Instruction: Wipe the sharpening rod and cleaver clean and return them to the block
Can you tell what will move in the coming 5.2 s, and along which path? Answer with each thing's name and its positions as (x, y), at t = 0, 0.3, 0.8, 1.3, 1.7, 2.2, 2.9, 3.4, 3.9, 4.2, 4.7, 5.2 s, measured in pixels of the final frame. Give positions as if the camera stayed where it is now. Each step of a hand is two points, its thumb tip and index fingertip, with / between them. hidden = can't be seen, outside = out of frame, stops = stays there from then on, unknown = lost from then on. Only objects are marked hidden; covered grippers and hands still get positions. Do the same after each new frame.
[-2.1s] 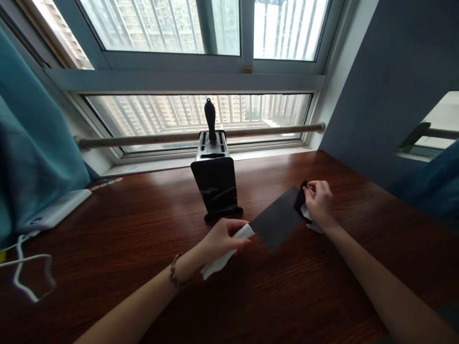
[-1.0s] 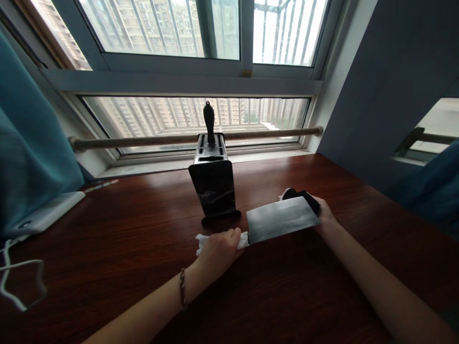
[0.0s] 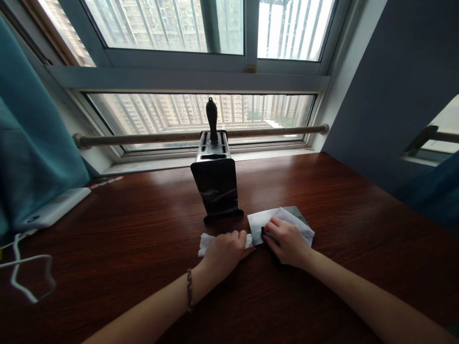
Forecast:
cleaver with white-wrapped handle: (260, 226) (264, 228) (258, 229) (263, 228) (263, 229) (256, 224) (264, 228) (268, 225) (176, 91) (61, 22) (104, 44) (135, 71)
black and white cleaning cloth: (293, 226) (320, 218) (298, 223) (317, 218) (324, 219) (286, 224) (318, 215) (325, 214) stops
left hand: (250, 246)/(240, 243) (251, 246)/(240, 243) (250, 248)/(240, 243) (250, 247)/(240, 243) (251, 248)/(241, 243) (251, 247)/(241, 242) (251, 246)/(241, 243) (251, 247)/(239, 243) (159, 158)/(130, 163) (61, 57)/(10, 48) (83, 57)/(47, 42) (98, 66)/(82, 69)
right hand: (267, 236)/(268, 236) (294, 209)/(296, 208) (274, 226)/(274, 225) (291, 208)/(294, 207) (299, 204)/(302, 205) (261, 236)/(261, 235) (293, 205)/(295, 204) (305, 198)/(306, 199) (308, 196)/(309, 198) (307, 197)/(308, 199) stops

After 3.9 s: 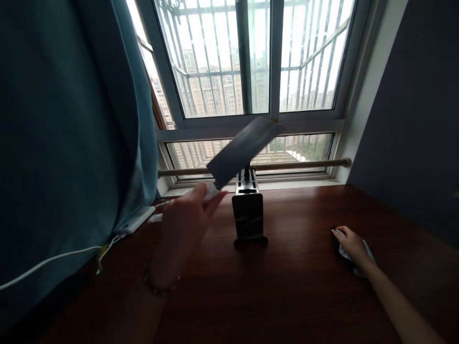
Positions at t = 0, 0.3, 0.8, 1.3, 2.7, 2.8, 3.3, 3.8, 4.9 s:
cleaver with white-wrapped handle: (235, 159) (192, 132) (203, 134) (215, 146) (221, 138) (222, 137) (229, 137) (234, 152) (238, 169)
left hand: (225, 195)/(208, 196) (190, 148)/(172, 145) (194, 143)/(182, 139) (202, 149)/(194, 150) (223, 135)/(209, 130) (225, 134)/(211, 129) (228, 133)/(222, 125) (231, 151)/(230, 141) (239, 165)/(242, 160)

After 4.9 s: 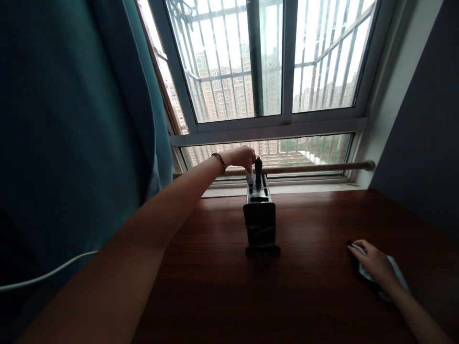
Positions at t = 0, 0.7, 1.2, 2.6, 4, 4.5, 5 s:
cleaver with white-wrapped handle: (250, 177) (251, 172) (251, 172) (274, 170) (376, 171) stops
black and white cleaning cloth: (379, 273) (376, 271) hidden (317, 288) (324, 286) (311, 240) (306, 282)
black and steel knife block: (260, 217) (260, 217) (260, 217) (286, 207) (387, 220) stops
left hand: (250, 171)/(253, 166) (254, 168)/(246, 140) (258, 254)/(256, 239) (297, 259)/(295, 241) (305, 288)/(301, 286) (306, 259)/(307, 257) (287, 272)/(283, 265)

